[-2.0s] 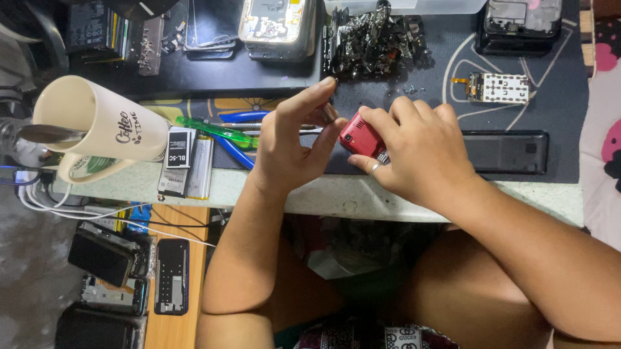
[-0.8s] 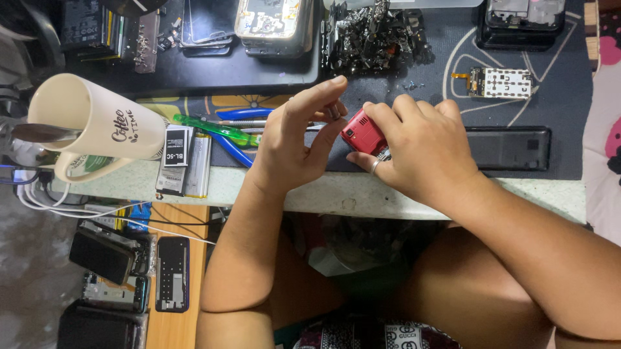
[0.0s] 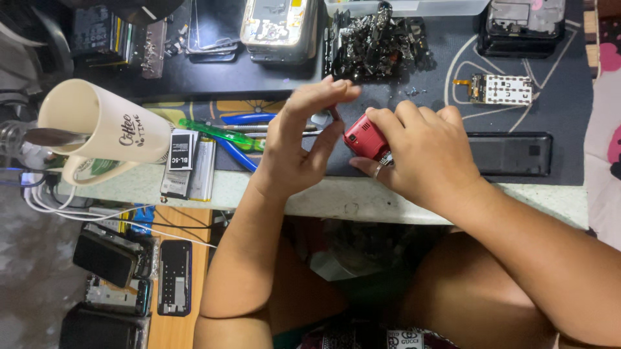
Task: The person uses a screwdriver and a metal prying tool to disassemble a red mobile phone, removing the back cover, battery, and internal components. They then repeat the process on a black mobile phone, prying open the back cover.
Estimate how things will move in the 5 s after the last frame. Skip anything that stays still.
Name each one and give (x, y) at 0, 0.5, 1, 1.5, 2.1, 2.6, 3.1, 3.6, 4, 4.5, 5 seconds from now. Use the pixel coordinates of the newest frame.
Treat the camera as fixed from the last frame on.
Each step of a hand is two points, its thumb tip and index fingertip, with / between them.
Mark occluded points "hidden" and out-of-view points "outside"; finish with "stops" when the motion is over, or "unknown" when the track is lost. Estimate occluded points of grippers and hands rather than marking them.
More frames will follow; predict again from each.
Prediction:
precision screwdriver with red cap: (335, 111) (337, 115) (333, 115) (332, 116) (335, 113) (330, 114) (323, 117) (324, 116) (295, 102) (266, 76) (333, 128)
left hand: (349, 124)/(334, 87) (344, 128)/(338, 90) (344, 122)/(337, 84) (345, 126)/(336, 86) (342, 120)/(337, 82) (337, 122)/(328, 85) (335, 120)/(320, 84) (338, 123)/(317, 83) (314, 112)/(264, 62) (277, 92)/(245, 52) (356, 158)/(349, 114)
right hand: (356, 166)/(368, 119) (357, 168)/(370, 119) (356, 170)/(370, 120) (356, 170)/(370, 118) (357, 170)/(370, 116) (355, 168)/(368, 116) (357, 176)/(367, 113) (363, 181)/(365, 113) (365, 173)/(371, 111) (377, 153)/(358, 118) (387, 115)/(377, 103)

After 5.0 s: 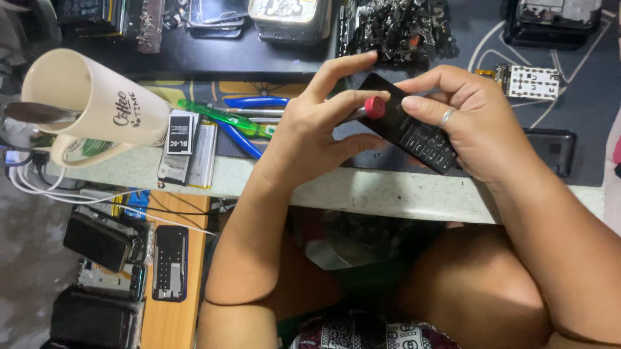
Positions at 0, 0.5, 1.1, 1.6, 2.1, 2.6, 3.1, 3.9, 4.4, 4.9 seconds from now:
red and black keypad phone: (408, 124) (405, 100) (407, 90) (389, 44) (374, 29) (373, 35) (378, 35) (353, 39) (339, 41) (345, 44)
precision screwdriver with red cap: (357, 112) (343, 102) (345, 115) (295, 86) (283, 85) (287, 84) (289, 83) (278, 77) (270, 77) (276, 78)
left hand: (378, 145)/(377, 98) (387, 136)/(366, 88) (391, 129)/(368, 85) (339, 84)/(342, 77) (324, 73)/(334, 72) (326, 76)/(335, 70) (331, 78)/(337, 70) (318, 68)/(326, 67) stops
right hand: (411, 102)/(400, 89) (503, 33)/(410, 52) (570, 33)/(435, 39) (513, 44)/(517, 24) (361, 150)/(345, 126) (357, 137)/(340, 133) (368, 140)/(345, 136) (422, 72)/(411, 56) (410, 151)/(384, 141) (399, 138)/(378, 135)

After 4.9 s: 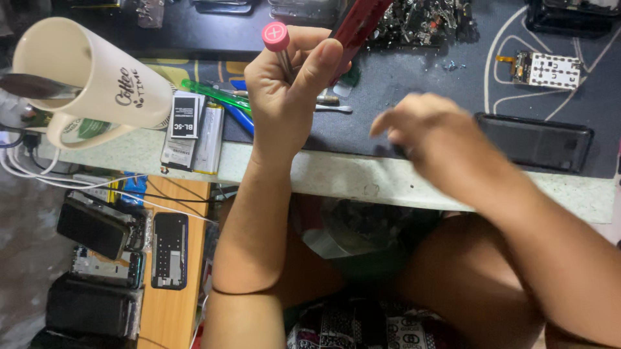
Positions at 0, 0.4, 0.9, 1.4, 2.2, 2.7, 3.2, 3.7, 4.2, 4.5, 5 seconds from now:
red and black keypad phone: (359, 26) (364, 28) (364, 24) (362, 24) (427, 70) (444, 49) (424, 99) (456, 42) (508, 42) (513, 36) (500, 31)
precision screwdriver with red cap: (284, 61) (287, 65) (289, 61) (289, 60) (349, 80) (349, 85) (331, 110) (302, 54) hidden hidden hidden
flat metal prying tool: (320, 108) (320, 108) (320, 108) (320, 108) (320, 108) (320, 108) (320, 108) (320, 108) (320, 108) (326, 106) (334, 103)
left hand: (328, 48)/(334, 50) (331, 52)/(337, 55) (332, 50)/(336, 50) (329, 44)/(339, 55) (383, 109)/(382, 77) (392, 107)/(383, 60) (388, 118)/(379, 87) (327, 54)/(316, 48) (334, 105)/(349, 96) (348, 116)/(340, 120) (347, 74)/(337, 63)
right hand: (408, 128)/(386, 125) (456, 48)/(448, 38) (403, 109)/(383, 102) (472, 10)/outside (455, 54)/(493, 25) (433, 124)/outside (442, 116)/(429, 85) (527, 42)/(469, 38) (534, 59)/(506, 23) (540, 46)/(524, 19) (515, 47)/(509, 1)

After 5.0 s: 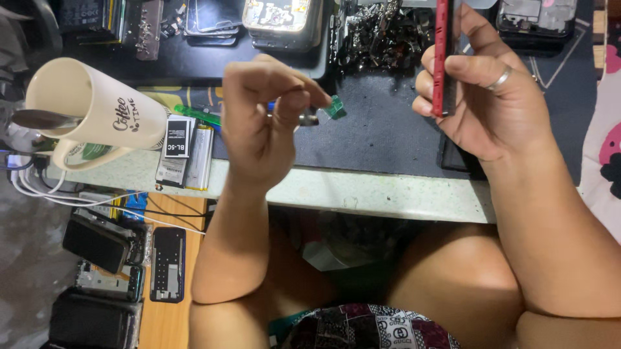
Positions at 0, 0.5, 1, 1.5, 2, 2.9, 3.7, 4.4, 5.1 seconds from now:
red and black keypad phone: (444, 50) (452, 56) (461, 81) (472, 71) (424, 99) (408, 135) (438, 92) (431, 89) (441, 74)
flat metal prying tool: (299, 118) (335, 46) (396, 119) (412, 94) (359, 68) (374, 79) (373, 49) (352, 90) (366, 124)
left hand: (309, 93)/(298, 84) (363, 70)/(364, 62) (416, 99)/(421, 63) (439, 109)/(428, 77) (350, 60)/(420, 62) (431, 85)/(429, 75) (406, 59)/(396, 60) (423, 80)/(414, 71) (433, 89)/(424, 77)
right hand: (457, 64)/(451, 25) (467, 69)/(456, 14) (559, 41)/(431, 38) (458, 79)/(487, 19) (429, 119)/(439, 49) (421, 99)/(434, 67) (448, 87)/(458, 23) (411, 107)/(443, 42) (402, 102)/(452, 39)

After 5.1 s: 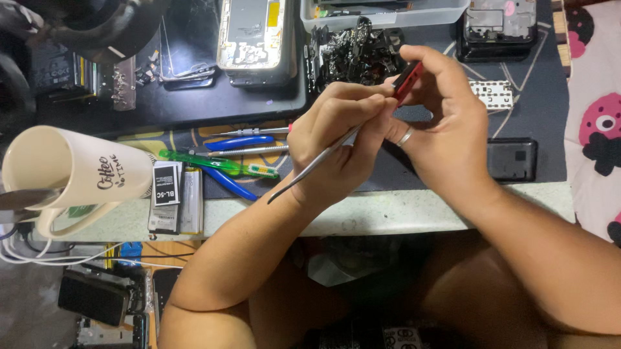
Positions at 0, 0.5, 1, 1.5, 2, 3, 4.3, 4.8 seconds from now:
red and black keypad phone: (400, 89) (390, 94) (389, 91) (401, 84) (401, 89) (395, 90) (373, 106) (371, 108)
flat metal prying tool: (330, 151) (325, 151) (321, 150) (340, 164) (366, 183) (356, 185) (335, 208) (291, 173)
left hand: (392, 107)/(380, 99) (385, 103)/(374, 100) (382, 104)/(367, 109) (388, 111)/(376, 120) (399, 132)/(385, 130) (385, 141)/(382, 128) (353, 149)/(349, 157) (350, 145)/(340, 147)
right hand: (368, 119)/(404, 56) (365, 119)/(408, 77) (370, 120)/(408, 74) (397, 95)/(421, 62) (401, 88)/(425, 63) (396, 91)/(414, 73) (358, 119)/(386, 81) (359, 123)/(383, 85)

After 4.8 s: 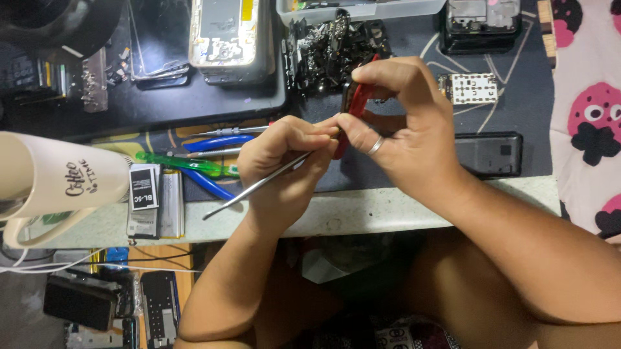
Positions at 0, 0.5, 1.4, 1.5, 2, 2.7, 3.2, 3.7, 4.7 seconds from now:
red and black keypad phone: (354, 105) (348, 102) (359, 100) (358, 100) (349, 107) (346, 134) (337, 138) (315, 137) (371, 91)
flat metal prying tool: (272, 175) (309, 201) (301, 194) (299, 195) (266, 181) (280, 94) (248, 59) (243, 158) (299, 255)
left hand: (334, 144)/(323, 146) (338, 143)/(332, 154) (342, 148)/(337, 148) (339, 154)/(333, 150) (321, 160)/(298, 153) (343, 90)/(302, 71) (327, 77)/(285, 65) (300, 130)/(281, 142) (349, 182)/(301, 209)
right hand: (342, 121)/(365, 81) (337, 120)/(355, 78) (353, 105)/(377, 69) (354, 102)/(380, 66) (340, 140)/(369, 72) (334, 162)/(349, 93) (331, 162)/(344, 101) (327, 176)/(351, 81) (360, 129)/(381, 39)

